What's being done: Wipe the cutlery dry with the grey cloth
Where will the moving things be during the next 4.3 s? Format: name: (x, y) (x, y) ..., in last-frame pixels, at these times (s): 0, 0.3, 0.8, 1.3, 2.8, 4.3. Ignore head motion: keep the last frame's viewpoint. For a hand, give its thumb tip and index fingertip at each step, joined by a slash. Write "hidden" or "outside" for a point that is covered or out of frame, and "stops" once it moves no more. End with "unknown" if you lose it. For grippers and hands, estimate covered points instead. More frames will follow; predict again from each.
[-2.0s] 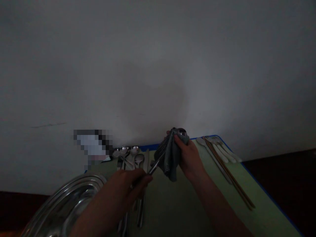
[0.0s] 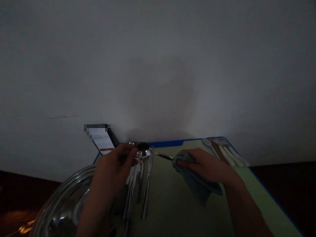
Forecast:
grey cloth: (197, 178) (198, 177) (202, 177) (183, 176) (177, 147) (178, 149)
steel spoon: (162, 155) (168, 158) (161, 154) (163, 156) (164, 166) (163, 163)
left hand: (138, 150)/(138, 151) (147, 153)/(147, 155) (135, 150)/(133, 152) (147, 151)/(146, 152) (166, 174)/(167, 172) (159, 170)/(161, 178)
right hand: (178, 163)/(179, 166) (178, 163)/(182, 167) (183, 161)/(186, 164) (166, 163)/(171, 168) (188, 131)/(179, 130) (189, 133)/(177, 135)

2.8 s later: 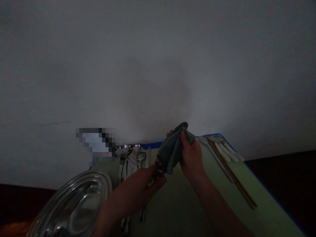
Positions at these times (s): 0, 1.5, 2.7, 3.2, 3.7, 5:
grey cloth: (173, 148) (174, 150) (178, 147) (179, 147) (177, 139) (166, 146)
steel spoon: (160, 168) (159, 165) (163, 169) (168, 169) (167, 164) (179, 131)
left hand: (163, 175)/(164, 173) (155, 173)/(157, 180) (158, 185)/(168, 181) (167, 181)/(165, 203) (163, 175)/(160, 194) (163, 165)/(161, 179)
right hand: (182, 131)/(174, 131) (183, 134)/(172, 136) (187, 131)/(179, 131) (192, 127)/(183, 128) (188, 127)/(180, 124) (175, 134)/(166, 135)

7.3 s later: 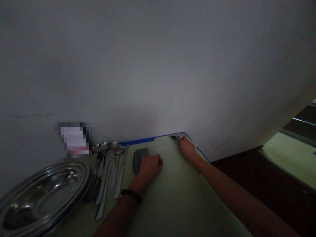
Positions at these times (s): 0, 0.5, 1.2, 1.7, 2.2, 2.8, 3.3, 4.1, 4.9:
grey cloth: (140, 159) (140, 159) (140, 159) (140, 159) (140, 159) (155, 159) (161, 153) (165, 151) (161, 158)
steel spoon: (176, 138) (176, 138) (182, 148) stops
steel spoon: (116, 167) (116, 167) (116, 167) (120, 158) (120, 157) (140, 167) (142, 159) (151, 159) (154, 171)
left hand: (162, 160)/(159, 162) (161, 159)/(158, 162) (132, 171)/(128, 162) (119, 166)/(117, 165) (126, 161)/(125, 158) (141, 166)/(143, 169) (144, 164)/(146, 161) (150, 167)/(149, 171) (154, 175)/(155, 176)
right hand: (181, 142)/(178, 141) (182, 142)/(177, 138) (145, 170)/(143, 161) (143, 168)/(144, 159) (142, 174)/(146, 163) (162, 155)/(160, 153) (170, 147)/(159, 148) (173, 146)/(169, 145) (160, 155)/(157, 152)

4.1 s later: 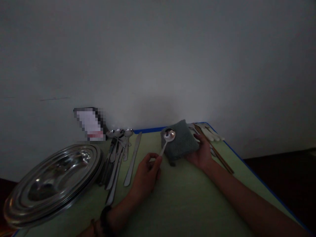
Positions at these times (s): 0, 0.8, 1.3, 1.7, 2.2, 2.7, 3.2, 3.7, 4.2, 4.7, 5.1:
grey cloth: (181, 141) (175, 149) (179, 142) (180, 143) (174, 150) (178, 144) (177, 149) (185, 159) (181, 154) (181, 159) (180, 161)
steel spoon: (163, 149) (169, 162) (166, 150) (168, 151) (168, 163) (169, 150) (161, 143) (158, 142) (159, 142) (159, 142) (152, 140)
left hand: (162, 157)/(161, 161) (167, 167)/(168, 168) (163, 159)/(163, 160) (164, 160)/(164, 162) (168, 167)/(167, 175) (165, 162)/(167, 165) (158, 155)/(160, 160) (164, 158)/(157, 168) (157, 155)/(156, 168) (168, 165)/(162, 167) (161, 160)/(153, 167)
right hand: (191, 136)/(187, 135) (174, 145)/(171, 142) (189, 137)/(184, 135) (183, 138)/(178, 139) (174, 146)/(172, 141) (188, 132)/(179, 135) (184, 139)/(181, 142) (190, 133)/(188, 147) (186, 133)/(175, 139) (183, 135)/(171, 145) (182, 134)/(174, 139)

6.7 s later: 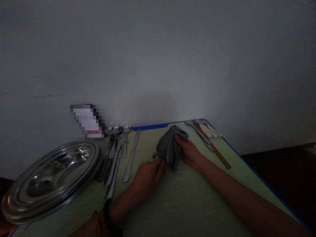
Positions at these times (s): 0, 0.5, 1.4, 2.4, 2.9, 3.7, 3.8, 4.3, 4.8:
steel spoon: (167, 154) (166, 161) (164, 161) (166, 163) (162, 147) (165, 162) (165, 162) (166, 161) (170, 165)
left hand: (165, 163)/(165, 171) (165, 165)/(164, 175) (165, 166)/(164, 171) (166, 170)/(162, 180) (162, 159)/(161, 170) (166, 168)/(163, 178) (166, 168)/(163, 179) (167, 168)/(164, 179) (169, 183)/(166, 183)
right hand: (175, 136)/(173, 137) (180, 134)/(177, 133) (174, 137)/(172, 134) (176, 135)/(173, 134) (172, 144)/(169, 138) (173, 138)/(171, 136) (172, 138)/(171, 137) (173, 140)/(172, 137) (178, 132)/(176, 133)

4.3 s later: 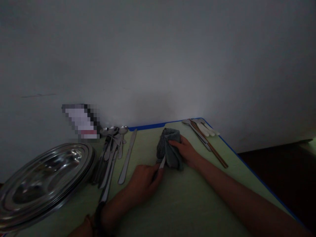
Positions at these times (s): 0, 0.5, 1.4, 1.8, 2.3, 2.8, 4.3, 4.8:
steel spoon: (162, 162) (167, 167) (170, 167) (170, 167) (167, 163) (169, 165) stops
left hand: (163, 170)/(161, 180) (166, 185)/(162, 185) (170, 187)/(164, 179) (168, 188)/(162, 185) (162, 182)/(163, 181) (162, 187)/(169, 184) (164, 187)/(171, 187) (167, 188)/(173, 186)
right hand: (169, 141)/(168, 137) (175, 133)/(172, 134) (173, 134)/(171, 135) (173, 134)/(170, 135) (178, 130)/(171, 133) (177, 130)/(170, 134) (174, 132)/(170, 134) (174, 142)/(171, 139)

